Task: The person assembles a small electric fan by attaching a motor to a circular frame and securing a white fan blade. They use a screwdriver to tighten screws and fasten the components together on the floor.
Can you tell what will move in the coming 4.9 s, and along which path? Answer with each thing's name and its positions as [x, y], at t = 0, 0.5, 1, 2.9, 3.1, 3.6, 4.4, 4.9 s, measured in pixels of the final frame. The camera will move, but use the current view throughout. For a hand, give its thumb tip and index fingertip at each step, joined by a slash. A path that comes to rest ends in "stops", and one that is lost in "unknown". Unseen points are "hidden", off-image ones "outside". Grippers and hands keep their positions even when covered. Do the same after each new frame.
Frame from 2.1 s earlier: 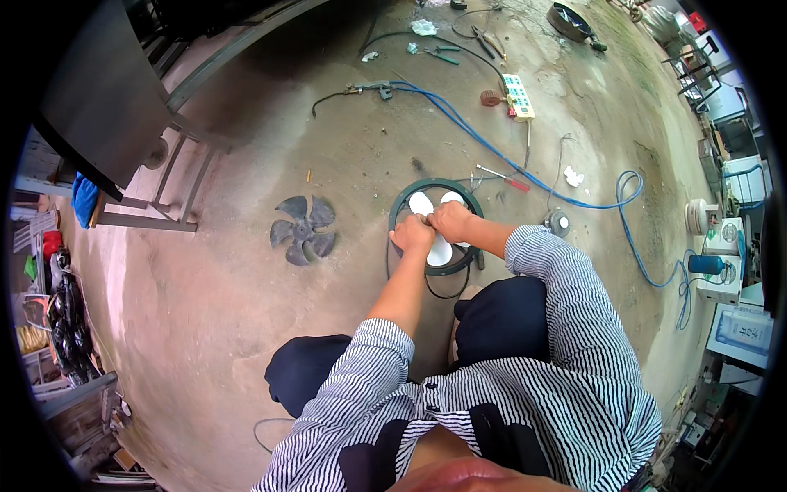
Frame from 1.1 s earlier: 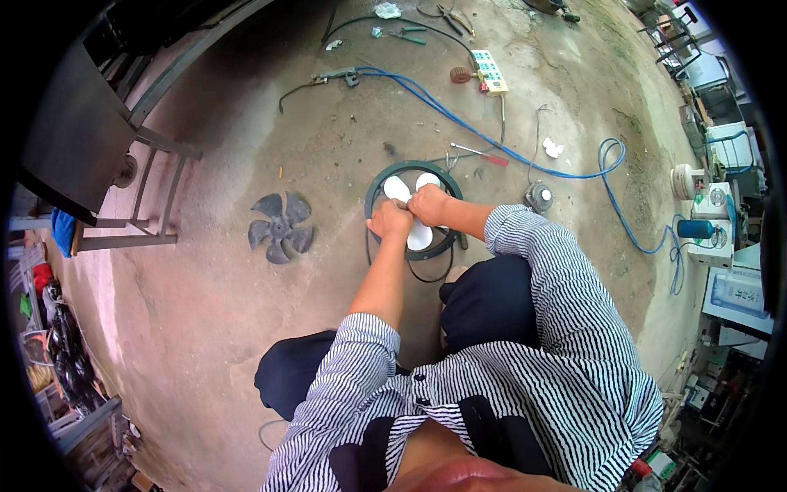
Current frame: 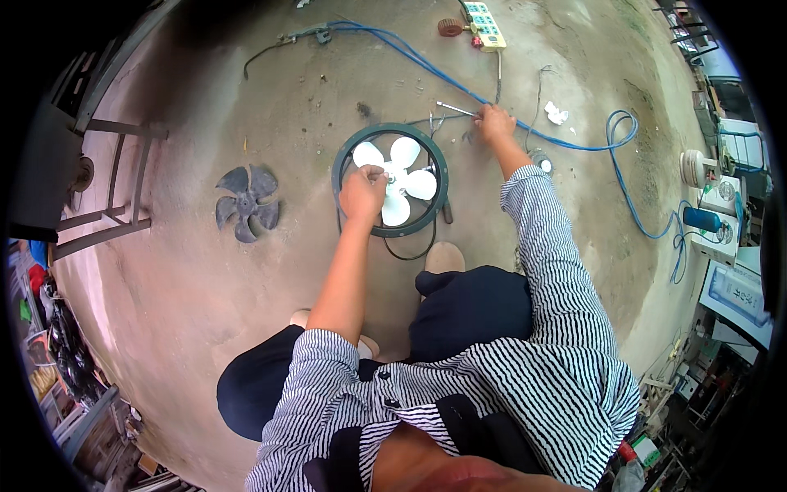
red-handled socket screwdriver: [473, 116] [401, 130] [378, 90] [389, 181] stops
left hand: [386, 175]/[380, 172] [357, 119]/[350, 113] [255, 165]/[267, 152] [367, 184]/[364, 186] stops
right hand: [477, 121]/[482, 112] [419, 135]/[415, 133] [364, 127]/[364, 96] [409, 177]/[403, 168] [408, 179]/[410, 167] [408, 172]/[421, 158] [412, 182]/[414, 174] [404, 176]/[417, 169]

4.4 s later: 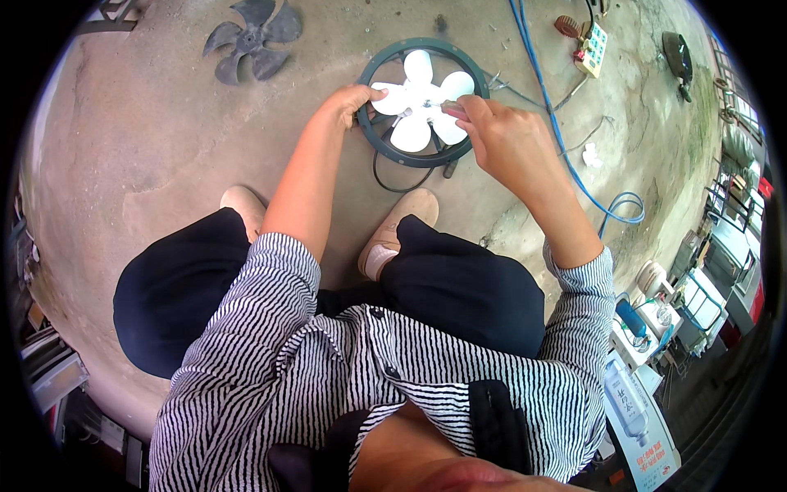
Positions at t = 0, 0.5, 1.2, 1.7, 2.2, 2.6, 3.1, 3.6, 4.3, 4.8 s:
red-handled socket screwdriver: [451, 107] [457, 103] [450, 105] [435, 93] [436, 107] [437, 113] [428, 97] [423, 95] [427, 106] [426, 98]
right hand: [467, 122]/[476, 116] [461, 111]/[479, 113] [473, 127]/[466, 119] [464, 130]/[464, 124] [458, 114]/[470, 112] [476, 106]/[474, 101] [474, 109]/[473, 106] [474, 116]/[474, 118] [480, 119]/[477, 112] [472, 113]/[463, 107]

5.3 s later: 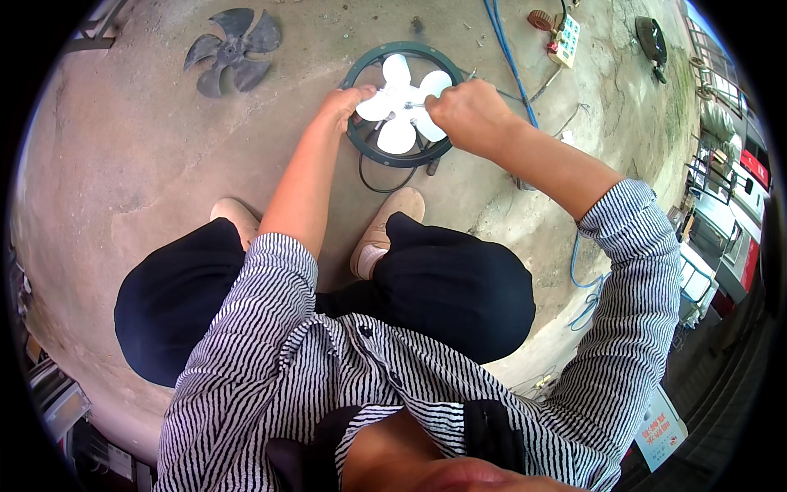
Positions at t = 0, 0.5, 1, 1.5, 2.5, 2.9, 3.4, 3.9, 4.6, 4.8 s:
fan assembly with black ring frame and white blade: [403, 105] [404, 105] [403, 103] [399, 103] [423, 94] [459, 95] [410, 81] [408, 91] [391, 55] [405, 58]
red-handled socket screwdriver: [425, 105] [425, 106] [428, 107] [524, 132] [505, 139] stops
left hand: [374, 89]/[374, 93] [376, 89]/[375, 93] [375, 88]/[375, 90] [366, 70]/[354, 77] [383, 36]/[382, 55] [436, 18]/[431, 37] [377, 40]/[382, 41] [370, 50]/[377, 53] [377, 48]/[379, 43] [389, 38]/[397, 46]
right hand: [456, 118]/[446, 110] [449, 121]/[447, 120] [448, 120]/[446, 117] [513, 147]/[521, 144] [483, 99]/[455, 92] [512, 79]/[485, 66] [520, 50]/[472, 41] [515, 47]/[493, 30] [465, 115]/[452, 106] [465, 110]/[458, 92]

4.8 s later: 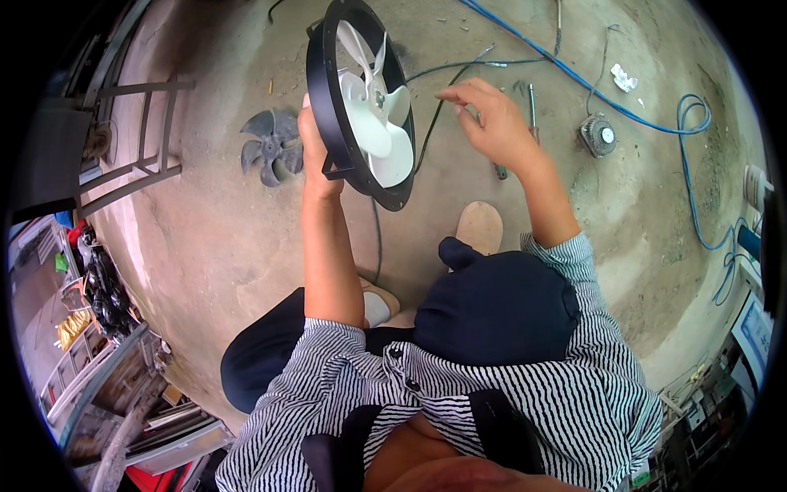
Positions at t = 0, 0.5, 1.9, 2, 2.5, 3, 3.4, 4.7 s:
fan assembly with black ring frame and white blade: [360, 102] [368, 104] [421, 101] [423, 100] [424, 94] [427, 95] [433, 101] [359, 105]
left hand: [331, 98]/[349, 96] [315, 95]/[350, 87] [348, 92]/[362, 76] [350, 91]/[361, 76] [354, 88]/[359, 71] [357, 89]/[362, 73] [366, 90]/[374, 75] [317, 98]/[331, 81]
right hand: [464, 107]/[446, 94] [452, 109]/[435, 74] [480, 101]/[462, 90] [479, 101]/[463, 89] [454, 128]/[442, 93] [435, 131]/[420, 106] [453, 105]/[448, 80] [493, 99]/[486, 77]

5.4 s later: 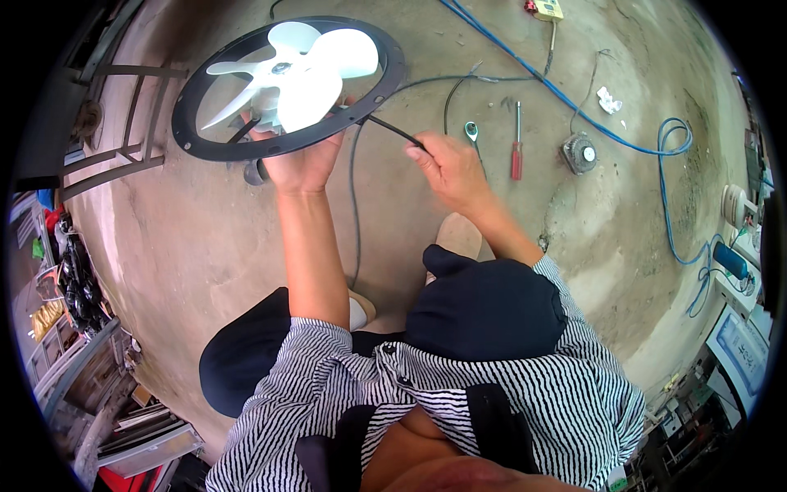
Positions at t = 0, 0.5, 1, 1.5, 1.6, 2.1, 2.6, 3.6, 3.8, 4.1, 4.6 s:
fan assembly with black ring frame and white blade: [289, 89] [214, 117] [217, 108] [245, 102] [249, 102] [245, 90] [148, 26] [178, 18] [187, 21] [225, 2] outside
left hand: [253, 105]/[289, 68] [196, 142]/[216, 100] [193, 151]/[226, 102] [222, 129]/[262, 110] [227, 127]/[267, 111] [219, 119]/[260, 100] [111, 81]/[167, 46] [165, 53]/[182, 60] [183, 49]/[192, 62] [265, 32]/[206, 42] [145, 59]/[146, 67]
right hand: [414, 152]/[418, 142] [579, 129]/[583, 129] [618, 158]/[617, 158] [654, 164]/[650, 159] [660, 167]/[655, 162] [674, 161]/[684, 161] [654, 76]/[708, 84] [194, 34]/[224, 50] [208, 25]/[229, 47] outside/[243, 10] outside

